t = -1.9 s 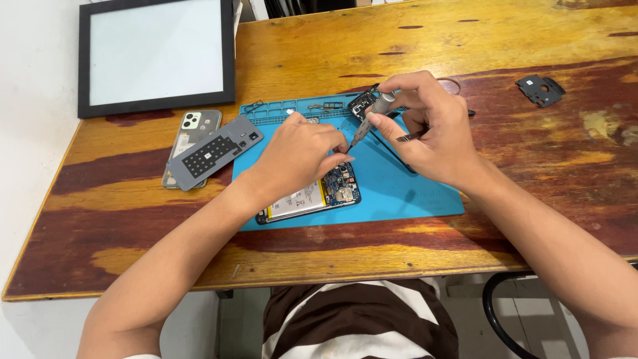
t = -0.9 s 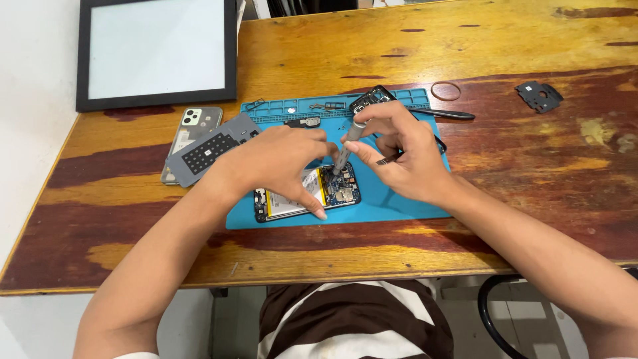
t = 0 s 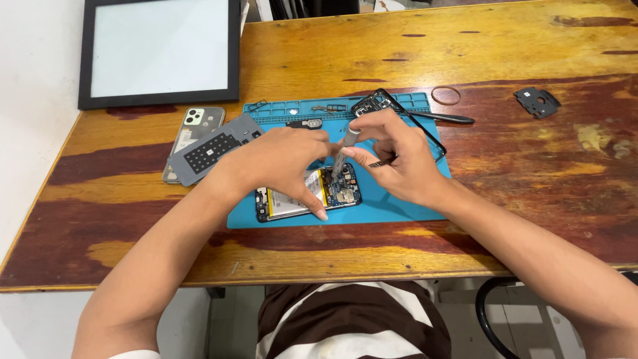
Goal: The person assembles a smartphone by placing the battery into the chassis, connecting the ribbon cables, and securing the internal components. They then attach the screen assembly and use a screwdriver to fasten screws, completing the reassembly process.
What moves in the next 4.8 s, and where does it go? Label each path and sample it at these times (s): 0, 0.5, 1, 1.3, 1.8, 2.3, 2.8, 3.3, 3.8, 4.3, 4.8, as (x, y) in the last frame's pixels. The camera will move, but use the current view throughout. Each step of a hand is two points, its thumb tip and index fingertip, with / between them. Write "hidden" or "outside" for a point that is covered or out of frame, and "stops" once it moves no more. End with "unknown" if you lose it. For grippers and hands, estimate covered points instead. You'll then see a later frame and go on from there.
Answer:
silver precision screwdriver: (345, 152) (335, 154) (336, 157) (337, 160) (335, 161) (336, 161) (336, 160) (335, 160) (338, 158) (335, 160) (385, 141)
thin metal pry tool: (385, 162) hidden hidden hidden (385, 169) (385, 170) (384, 172) (380, 176) (383, 172) (380, 176) (416, 137)
left hand: (320, 222)/(335, 151) (320, 220)/(326, 165) (319, 220)/(328, 163) (319, 221)/(323, 166) (323, 222)/(333, 155) (321, 221)/(322, 166) (322, 221)/(333, 161) (322, 221)/(329, 162) (322, 221)/(337, 158) (321, 219)/(326, 163) (322, 222)/(338, 163)
right hand: (351, 152)/(358, 124) (351, 164)/(344, 135) (352, 159)/(344, 143) (353, 163)/(344, 144) (352, 172)/(342, 144) (350, 174)/(341, 146) (351, 175)/(344, 143) (348, 182)/(343, 143) (351, 178)/(345, 140) (348, 181)/(348, 146) (386, 108)/(390, 95)

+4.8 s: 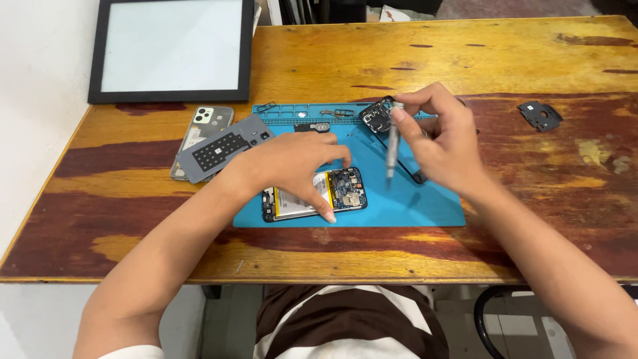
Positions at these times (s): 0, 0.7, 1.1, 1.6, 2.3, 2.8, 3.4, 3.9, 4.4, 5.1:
silver precision screwdriver: (393, 146) (490, 152) (514, 196) (491, 223) (500, 165) stops
thin metal pry tool: (422, 144) (457, 107) (531, 98) (458, 164) (465, 134) (425, 123) (403, 127) (387, 131) (395, 127) (419, 122)
black phone mid-frame: (395, 138) (395, 138) (395, 138) (395, 138) (395, 138) (394, 147) (364, 136) (362, 130) (372, 111) (373, 120)
left hand: (328, 225)/(344, 166) (329, 225)/(344, 167) (329, 226)/(344, 168) (328, 225)/(343, 168) (328, 226)/(343, 168) (329, 226)/(343, 168) (365, 193)/(366, 136) (363, 138)/(369, 126) (350, 115)/(373, 129) (336, 142)/(328, 156)
right hand: (396, 114)/(400, 101) (454, 118)/(457, 120) (500, 119)/(525, 118) (465, 196)/(485, 180) (464, 156)/(468, 147) (417, 134)/(423, 134) (388, 131)/(392, 145) (378, 134)/(376, 147) (379, 129)/(380, 142) (390, 120)/(389, 101)

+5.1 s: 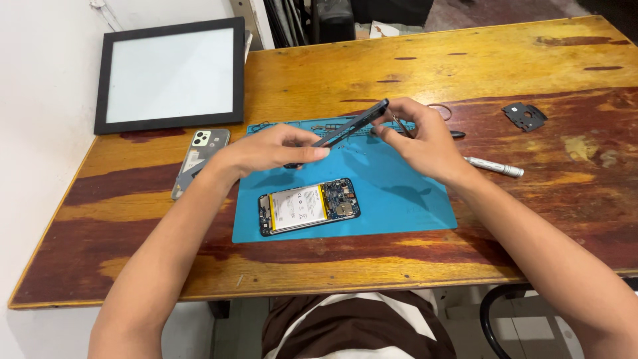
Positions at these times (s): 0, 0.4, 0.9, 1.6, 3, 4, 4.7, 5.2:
thin metal pry tool: (405, 130) (401, 130) (402, 126) (399, 130) hidden (382, 174) (399, 131) (353, 194)
black phone mid-frame: (342, 133) (330, 136) (326, 148) (326, 145) (318, 163) (319, 192) (301, 156) (301, 152)
left hand: (325, 154)/(320, 167) (313, 146)/(322, 157) (304, 130)/(327, 165) (306, 144)/(318, 161) (298, 200)/(306, 174) (300, 229)/(296, 169) (285, 159)/(282, 172) (287, 157)/(289, 161)
right hand: (376, 129)/(374, 111) (372, 130)/(369, 118) (373, 131)/(373, 114) (368, 145)/(371, 105) (366, 143)/(352, 140) (366, 211)/(355, 161) (364, 160)/(368, 119) (354, 221)/(343, 184)

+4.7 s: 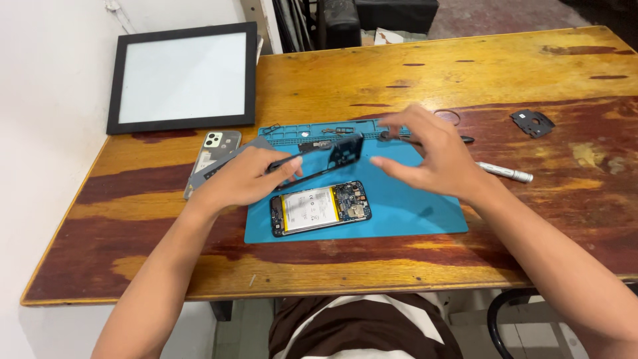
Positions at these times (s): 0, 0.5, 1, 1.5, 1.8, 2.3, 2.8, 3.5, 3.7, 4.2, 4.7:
thin metal pry tool: (411, 141) (363, 201) (366, 211) (357, 188) (360, 190) (361, 190) (360, 206) (365, 191) (364, 193) stops
opened smartphone with battery and screen: (320, 208) (320, 209) (320, 199) (320, 198) (325, 200) (326, 197) (325, 200) (328, 194) (329, 194) (329, 190) (326, 186)
left hand: (297, 165)/(292, 178) (299, 163)/(299, 166) (299, 161)/(305, 166) (290, 166)/(303, 163) (287, 167)/(300, 161) (288, 166)/(303, 161) (289, 165)/(304, 161) (292, 164)/(303, 164) (292, 164)/(302, 163) (293, 170)/(306, 162) (293, 166)/(299, 162)
right hand: (375, 168)/(380, 128) (363, 227)/(353, 191) (360, 221)/(351, 190) (351, 211)/(343, 169) (353, 218)/(341, 165) (356, 220)/(352, 176) (364, 225)/(346, 185) (362, 218)/(349, 180) (368, 212)/(345, 171) (366, 211)/(350, 170) (364, 188)/(344, 170)

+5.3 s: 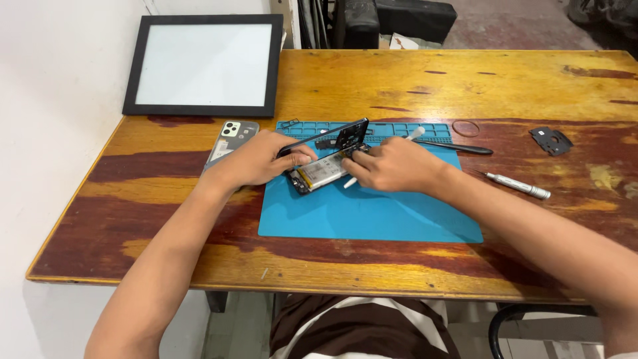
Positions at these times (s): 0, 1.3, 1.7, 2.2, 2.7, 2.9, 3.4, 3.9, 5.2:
thin metal pry tool: (355, 179) (361, 157) (379, 145) (397, 128) (394, 138) (391, 136) (453, 117) (453, 114) (396, 115)
black phone mid-frame: (324, 141) (336, 141) (337, 141) (338, 184) (353, 189) stops
opened smartphone with battery and screen: (330, 170) (335, 167) (350, 166) (360, 157) (357, 167) (354, 166) (349, 151) stops
left hand: (312, 160)/(318, 154) (306, 142)/(319, 150) (306, 140)/(324, 135) (308, 143)/(311, 160) (301, 150)/(308, 159) (308, 135)/(333, 162) (330, 159)/(344, 139) (277, 111)/(350, 145) (342, 159)/(364, 155)
right hand: (361, 170)/(350, 155) (360, 164)/(362, 154) (371, 159)/(369, 151) (380, 143)/(378, 138) (375, 153)/(375, 154) (372, 151)/(373, 154) (376, 157)/(370, 142) (380, 141)/(381, 138) (370, 132)/(377, 142)

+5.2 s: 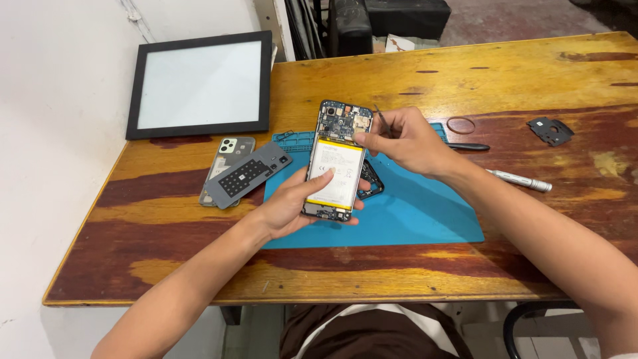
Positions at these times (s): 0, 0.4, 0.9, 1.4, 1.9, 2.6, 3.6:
thin metal pry tool: (383, 120) (382, 127) (419, 143) (422, 139) (433, 146) hidden (350, 185)
opened smartphone with battery and screen: (337, 161) (330, 154) (321, 159) (321, 176) (328, 171) (328, 165) (326, 183)
left hand: (331, 167)/(354, 161) (326, 167)/(332, 156) (310, 158)/(314, 141) (319, 161)/(329, 150) (327, 177)/(337, 165) (313, 151)/(320, 172) (296, 172)/(302, 155)
right hand: (358, 138)/(367, 148) (356, 137)/(354, 117) (343, 183)/(327, 143) (358, 170)/(340, 158) (353, 170)/(349, 160) (352, 184)/(342, 130) (351, 186)/(342, 173)

